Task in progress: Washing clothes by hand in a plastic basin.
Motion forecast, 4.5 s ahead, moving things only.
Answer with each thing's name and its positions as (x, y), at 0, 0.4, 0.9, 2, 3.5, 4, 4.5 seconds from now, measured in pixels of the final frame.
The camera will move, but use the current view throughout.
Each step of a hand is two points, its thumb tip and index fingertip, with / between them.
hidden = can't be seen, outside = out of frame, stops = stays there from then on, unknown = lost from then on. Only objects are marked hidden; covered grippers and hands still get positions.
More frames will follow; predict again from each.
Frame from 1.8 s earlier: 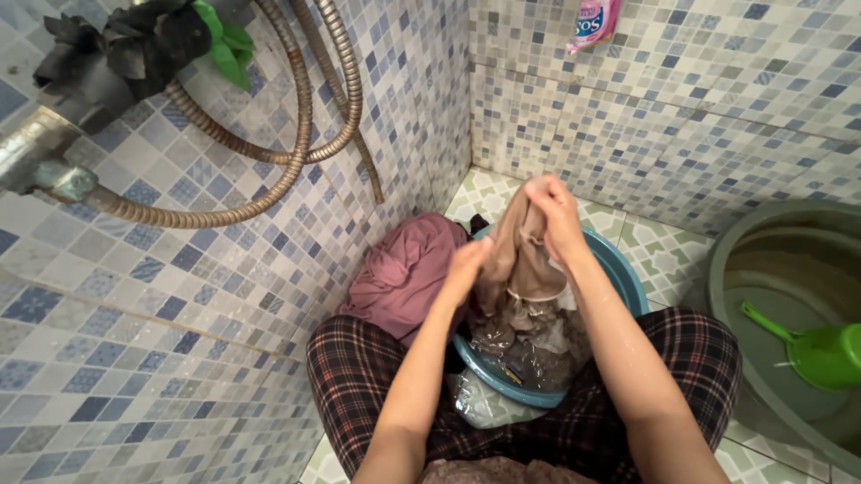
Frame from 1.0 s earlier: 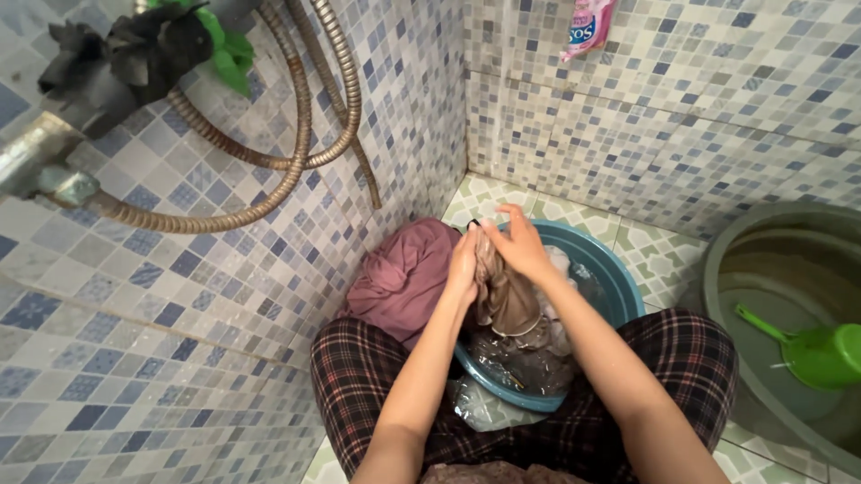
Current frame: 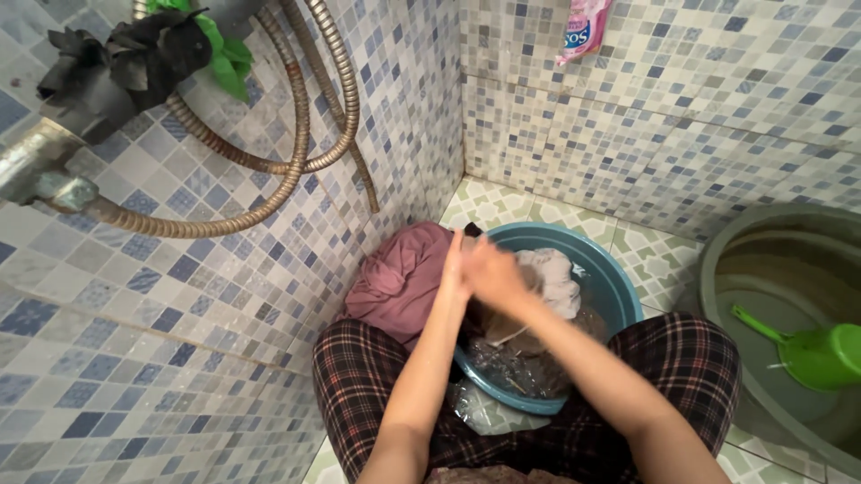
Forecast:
brown garment with white trim: (509, 320) (508, 308) (506, 297) (498, 304) (502, 315) (499, 299) (496, 305)
left hand: (458, 229)/(471, 239) (472, 228)/(485, 241) (490, 241)/(490, 247) (453, 225)/(458, 230) (462, 235)/(473, 232) (460, 238)/(453, 235) (455, 224)/(478, 220)
right hand: (461, 265)/(471, 253) (487, 227)/(493, 227) (512, 217)/(508, 219) (480, 242)/(480, 248) (468, 258)/(469, 254) (501, 231)/(502, 229) (500, 225)/(503, 219)

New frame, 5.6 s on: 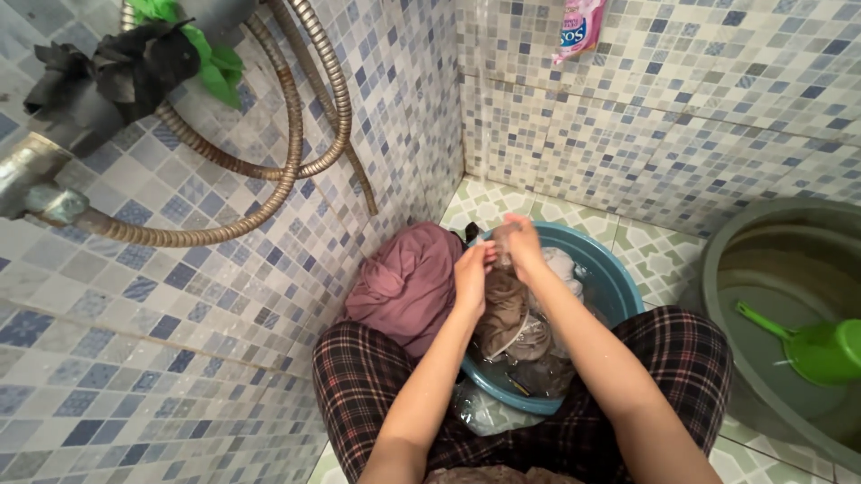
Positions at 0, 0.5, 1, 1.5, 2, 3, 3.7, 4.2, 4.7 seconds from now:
brown garment with white trim: (506, 309) (503, 296) (508, 311) (508, 300) (503, 305) (497, 313) (515, 299) (496, 308) (496, 287)
left hand: (482, 245)/(492, 249) (465, 243)/(475, 251) (478, 244)/(485, 248) (467, 250)/(483, 258) (476, 238)/(485, 253) (448, 247)/(453, 267) (511, 274)/(494, 258) (452, 235)/(458, 242) (431, 231)/(436, 238)
right hand: (498, 226)/(498, 219) (436, 296)/(448, 300) (485, 235)/(485, 245) (434, 297)/(450, 303) (498, 243)/(497, 226) (440, 290)/(454, 284) (518, 207)/(511, 205) (478, 291)/(480, 253) (525, 213)/(527, 213)

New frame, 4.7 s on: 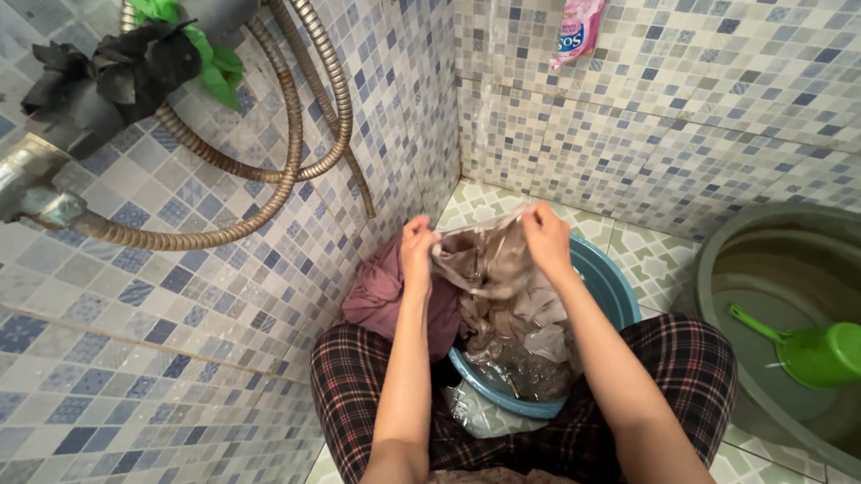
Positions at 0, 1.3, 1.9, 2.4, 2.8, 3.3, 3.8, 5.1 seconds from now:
brown garment with white trim: (495, 289) (492, 300) (492, 326) (494, 316) (499, 300) (497, 306) (491, 306) (485, 304)
left hand: (430, 232)/(435, 240) (469, 238)/(463, 234) (450, 235)/(472, 242) (457, 235)/(466, 239) (475, 252)/(462, 226) (485, 260)/(487, 249) (461, 240)/(458, 240) (463, 241)/(466, 240)
right hand: (524, 215)/(526, 215) (499, 268)/(490, 235) (465, 271)/(462, 266) (475, 242)/(481, 243) (513, 238)/(499, 217) (511, 248)/(485, 215) (498, 264)/(492, 245) (493, 268)/(488, 261)

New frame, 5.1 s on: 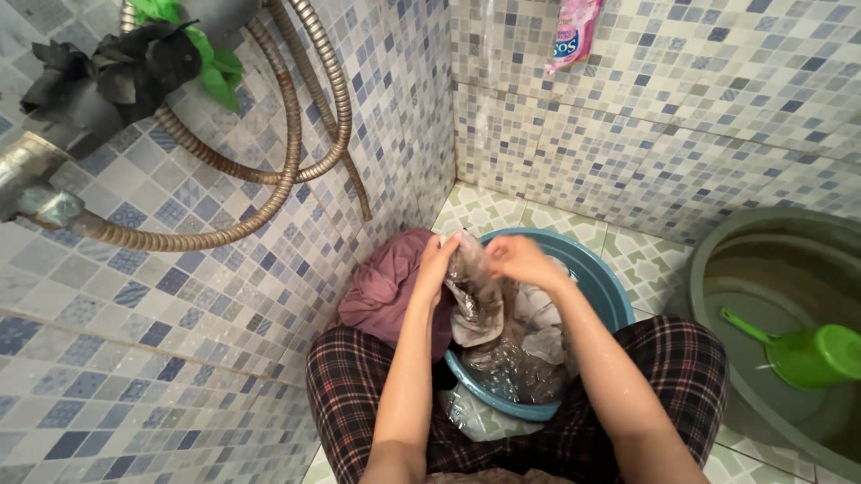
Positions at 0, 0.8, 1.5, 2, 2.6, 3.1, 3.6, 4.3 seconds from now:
brown garment with white trim: (482, 301) (476, 314) (482, 303) (482, 302) (481, 294) (490, 313) (496, 287) (491, 316)
left hand: (459, 239)/(462, 239) (449, 247)/(450, 233) (432, 236)/(447, 243) (432, 232)/(444, 229) (442, 240)/(451, 235) (469, 252)/(478, 257) (469, 269)/(470, 258) (474, 254)/(482, 258)
right hand: (489, 266)/(484, 259) (462, 284)/(457, 264) (486, 244)/(484, 240) (477, 264)/(462, 262) (496, 237)/(505, 237) (447, 273)/(454, 281) (515, 217)/(511, 209) (488, 280)/(491, 261)

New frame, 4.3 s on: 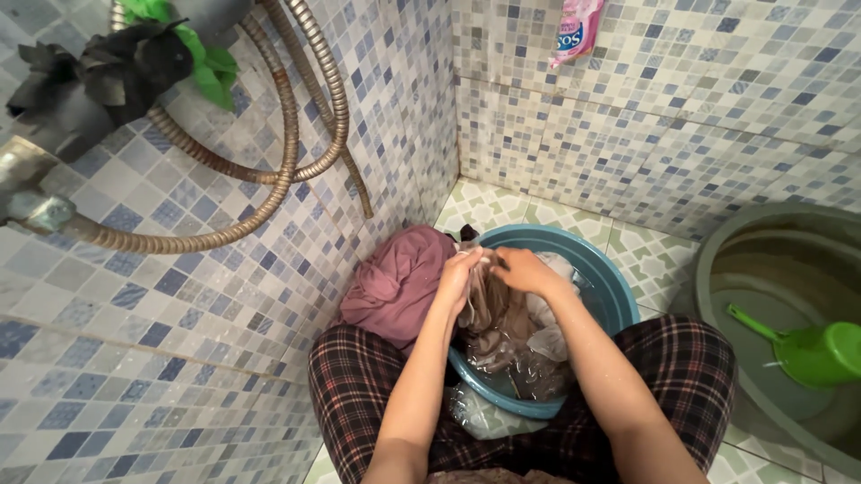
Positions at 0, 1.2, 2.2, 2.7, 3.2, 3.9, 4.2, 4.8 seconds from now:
brown garment with white trim: (495, 312) (509, 296) (526, 285) (527, 283) (522, 270) (496, 301) (498, 292) (511, 281)
left hand: (478, 250)/(486, 254) (477, 270)/(480, 267) (494, 261)/(499, 267) (484, 260)/(491, 261) (495, 281)/(497, 272) (486, 262)/(477, 243) (471, 253)/(465, 232) (480, 257)/(478, 253)
right hand: (491, 276)/(495, 257) (532, 236)/(530, 243) (565, 221)/(559, 224) (569, 220)/(563, 222) (573, 208)/(560, 201) (499, 266)/(496, 212) (500, 263)/(501, 252) (537, 203)/(539, 189)

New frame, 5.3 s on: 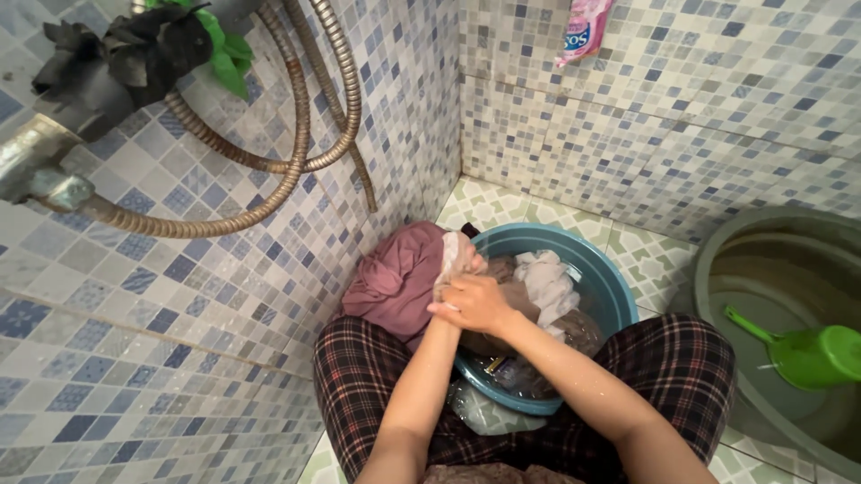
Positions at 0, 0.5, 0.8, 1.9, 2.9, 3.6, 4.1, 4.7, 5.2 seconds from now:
brown garment with white trim: (492, 304) (497, 297) (488, 299) (495, 293) (492, 305) (501, 323) (474, 297) (513, 279) (492, 282)
left hand: (447, 239)/(467, 229) (462, 232)/(480, 228) (435, 234)/(453, 239) (436, 226)/(465, 228) (474, 255)/(505, 250) (519, 280)/(521, 278) (454, 232)/(458, 239) (504, 299)/(516, 286) (512, 276)/(506, 261)
right hand: (440, 300)/(448, 293) (516, 210)/(513, 214) (433, 293)/(445, 289) (483, 240)/(489, 219) (512, 226)/(480, 234) (483, 243)/(492, 239) (462, 314)/(456, 288) (496, 242)/(489, 235) (470, 260)/(485, 249)

